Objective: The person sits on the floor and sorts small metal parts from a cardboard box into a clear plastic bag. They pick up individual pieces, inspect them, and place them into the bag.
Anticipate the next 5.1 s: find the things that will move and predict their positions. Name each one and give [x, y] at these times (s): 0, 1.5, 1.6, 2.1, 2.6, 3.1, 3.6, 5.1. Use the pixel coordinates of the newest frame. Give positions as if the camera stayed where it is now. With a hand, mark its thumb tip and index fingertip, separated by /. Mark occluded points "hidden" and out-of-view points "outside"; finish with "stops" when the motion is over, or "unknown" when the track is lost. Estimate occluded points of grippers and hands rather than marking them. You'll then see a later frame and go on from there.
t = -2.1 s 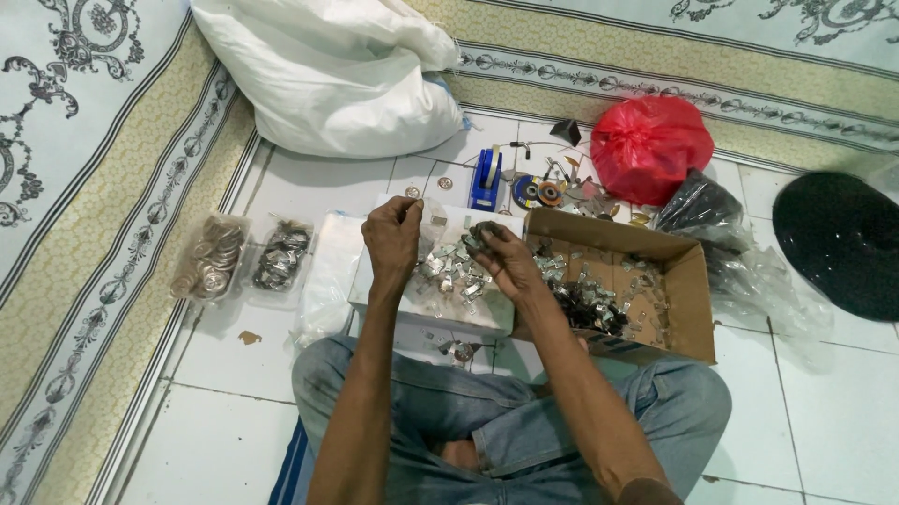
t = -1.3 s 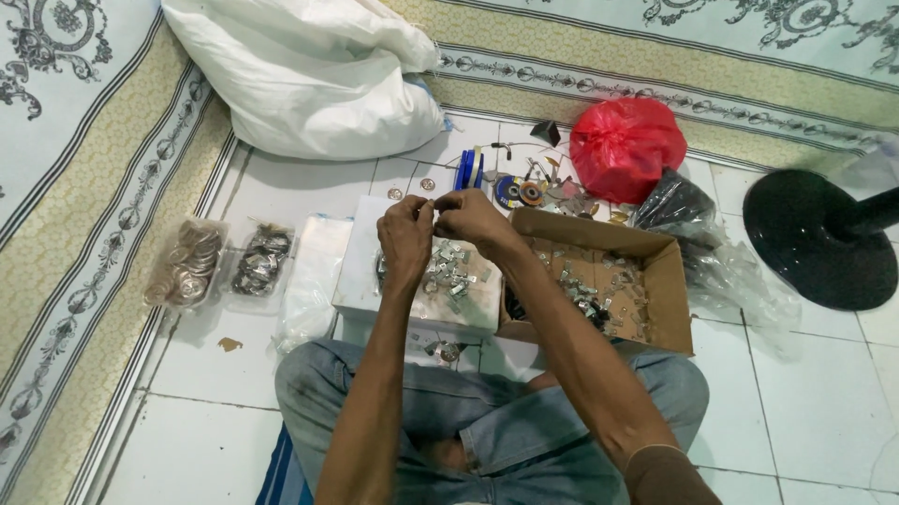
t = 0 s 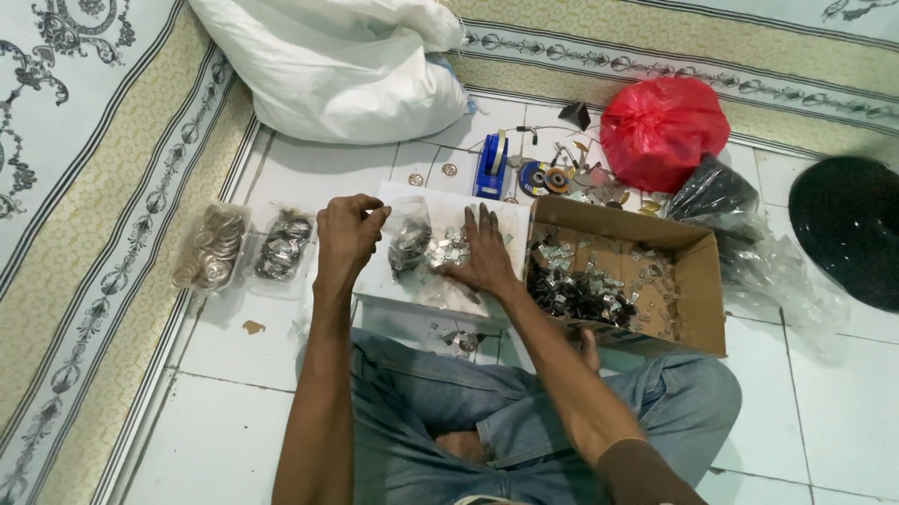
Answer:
small clear plastic bag: [409, 238] [441, 235] [447, 234] [428, 251] [445, 237] [405, 237] [398, 225] [426, 234]
bunch of small silver metal parts: [449, 252] [476, 218] [469, 216] [473, 213] [468, 268] [453, 257] [437, 248] [462, 260]
left hand: [385, 209]/[383, 206] [438, 196]/[440, 195] [444, 198]/[448, 198] [460, 206]/[461, 208] [444, 194]/[446, 197] [387, 192]/[394, 196] [379, 198]/[385, 202] [419, 200]/[420, 203]
right hand: [434, 274]/[467, 208] [479, 204]/[480, 192] [470, 210]/[470, 200] [476, 205]/[470, 201] [465, 201]/[467, 195] [440, 284]/[478, 246] [414, 255]/[410, 242] [468, 263]/[461, 260]

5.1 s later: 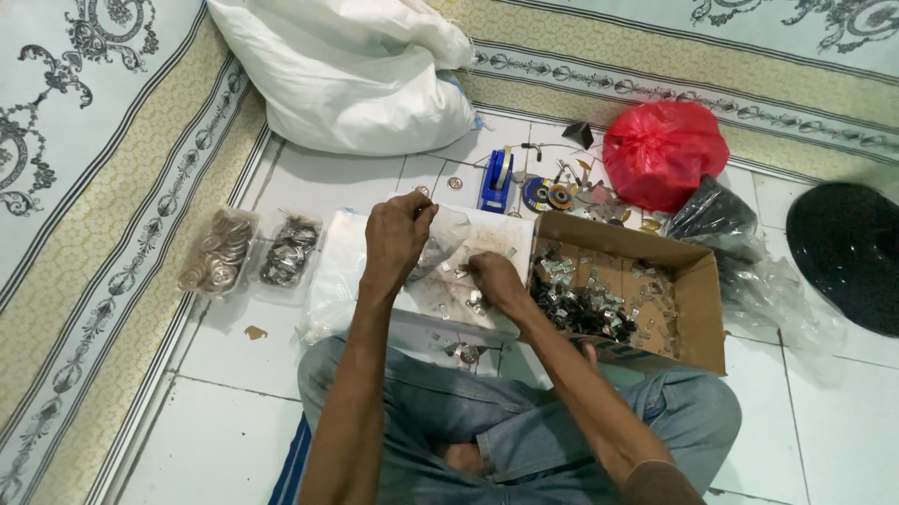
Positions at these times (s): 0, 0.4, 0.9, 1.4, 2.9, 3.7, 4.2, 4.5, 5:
bunch of small silver metal parts: [468, 269] [497, 227] [460, 205] [457, 220] [467, 265] [505, 241] [458, 209] [458, 214] [466, 278]
left hand: [431, 208]/[432, 210] [438, 203]/[440, 203] [450, 202]/[454, 201] [449, 201]/[451, 201] [431, 193]/[435, 195] [448, 193]/[451, 194] stops
right hand: [473, 272]/[466, 270] [497, 226]/[503, 213] [459, 206]/[467, 193] [462, 223]/[455, 219] [471, 279]/[474, 257] [497, 239]/[510, 231] [449, 216]/[454, 193] [464, 220]/[447, 206] [467, 218]/[468, 220]

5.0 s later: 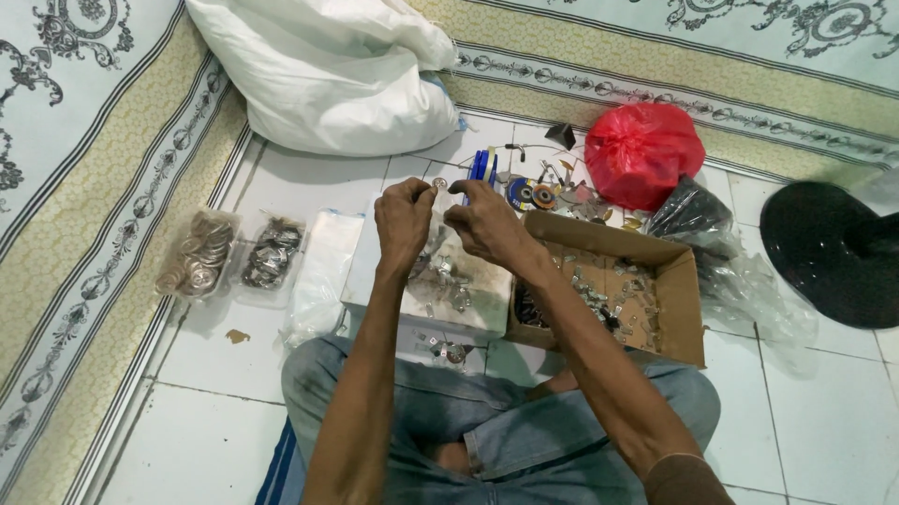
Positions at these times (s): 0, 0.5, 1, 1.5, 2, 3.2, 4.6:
small clear plastic bag: [435, 236] [434, 234] [419, 224] [412, 223] [405, 223] [423, 232] [441, 231]
bunch of small silver metal parts: [449, 285] [449, 285] [449, 285] [461, 257] [441, 262] [447, 278] [461, 193]
left hand: [433, 191]/[436, 193] [422, 195]/[424, 195] [401, 187]/[402, 191] [395, 195]/[398, 202] [391, 197]/[392, 205] [412, 203]/[413, 202] [441, 191]/[447, 189]
right hand: [451, 221]/[452, 222] [467, 230]/[445, 213] [463, 201]/[480, 161] [425, 278]/[453, 243] [418, 273]/[441, 235] [448, 280]/[448, 267] [455, 197]/[453, 186]

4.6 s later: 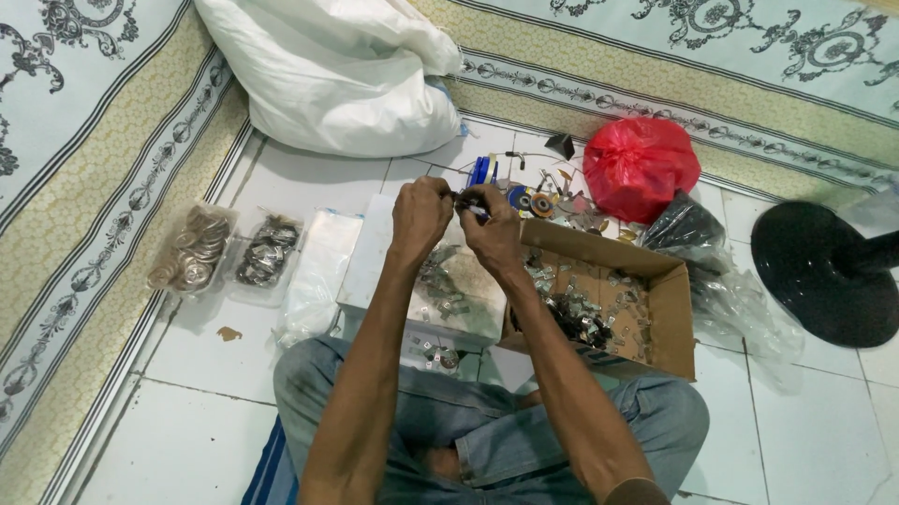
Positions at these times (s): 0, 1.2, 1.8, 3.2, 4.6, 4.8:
small clear plastic bag: [444, 240] [422, 216] [422, 226] [420, 229] [416, 233] [423, 226]
bunch of small silver metal parts: [466, 203] [444, 282] [435, 279] [434, 283] [447, 276] [450, 271]
left hand: [445, 200]/[451, 198] [410, 181]/[412, 184] [413, 192]/[416, 195] [407, 187]/[410, 190] [408, 189]/[410, 192] [413, 191]/[416, 195]
right hand: [460, 207]/[458, 196] [426, 309]/[456, 272] [438, 287]/[434, 274] [439, 205]/[437, 192] [452, 285]/[455, 275] [457, 281]/[457, 277]

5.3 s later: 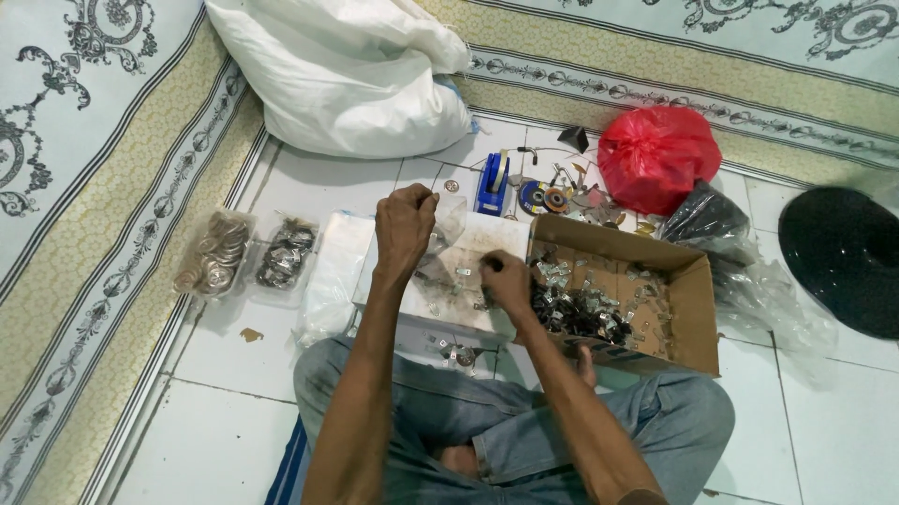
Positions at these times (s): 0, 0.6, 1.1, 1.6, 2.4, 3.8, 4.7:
bunch of small silver metal parts: [487, 264] [473, 295] [463, 286] [465, 297] [455, 216] [475, 294] [445, 216]
right hand: [481, 270]/[481, 260] [465, 219]/[466, 204] [441, 290]/[453, 267] [467, 285]/[462, 280] [457, 210]/[453, 201] [479, 297]/[472, 291] [448, 214]/[442, 197]

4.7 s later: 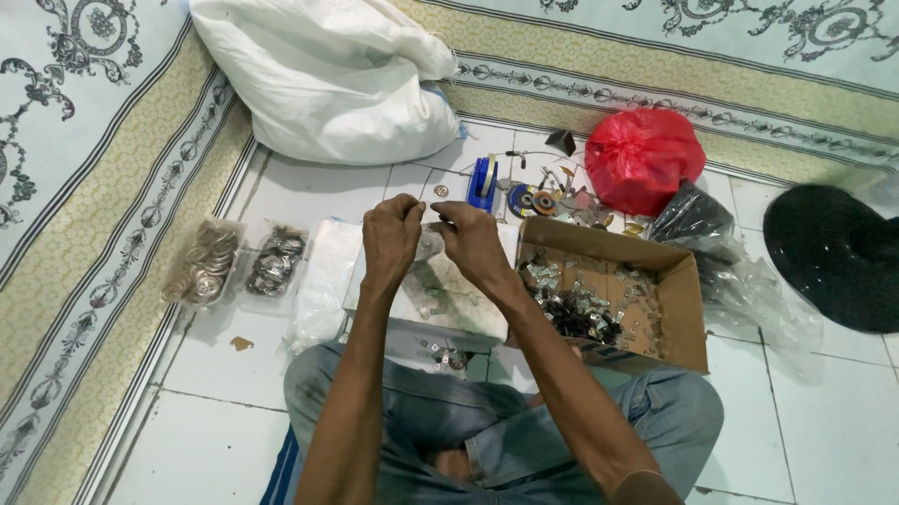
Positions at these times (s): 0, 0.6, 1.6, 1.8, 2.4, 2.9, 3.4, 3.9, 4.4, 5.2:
small clear plastic bag: [428, 240] [427, 234] [430, 233] [430, 232] [428, 239] [432, 237] [432, 238] [442, 232] [449, 272] [438, 276]
left hand: [418, 206]/[422, 209] [413, 202]/[417, 206] [416, 205]/[420, 208] [417, 207]/[420, 210] [424, 207]/[427, 211] [427, 204]/[430, 206] [431, 205]/[433, 207] [432, 183]/[437, 180] [436, 288]/[432, 274] [432, 318]/[436, 317]
right hand: [437, 222]/[430, 205] [423, 315]/[449, 281] [450, 337]/[442, 329] [463, 326]/[453, 308] [444, 219]/[427, 206] [444, 229]/[436, 209] [436, 215]/[453, 185] [456, 189]/[450, 188] [482, 298]/[470, 285] [417, 287]/[421, 258]

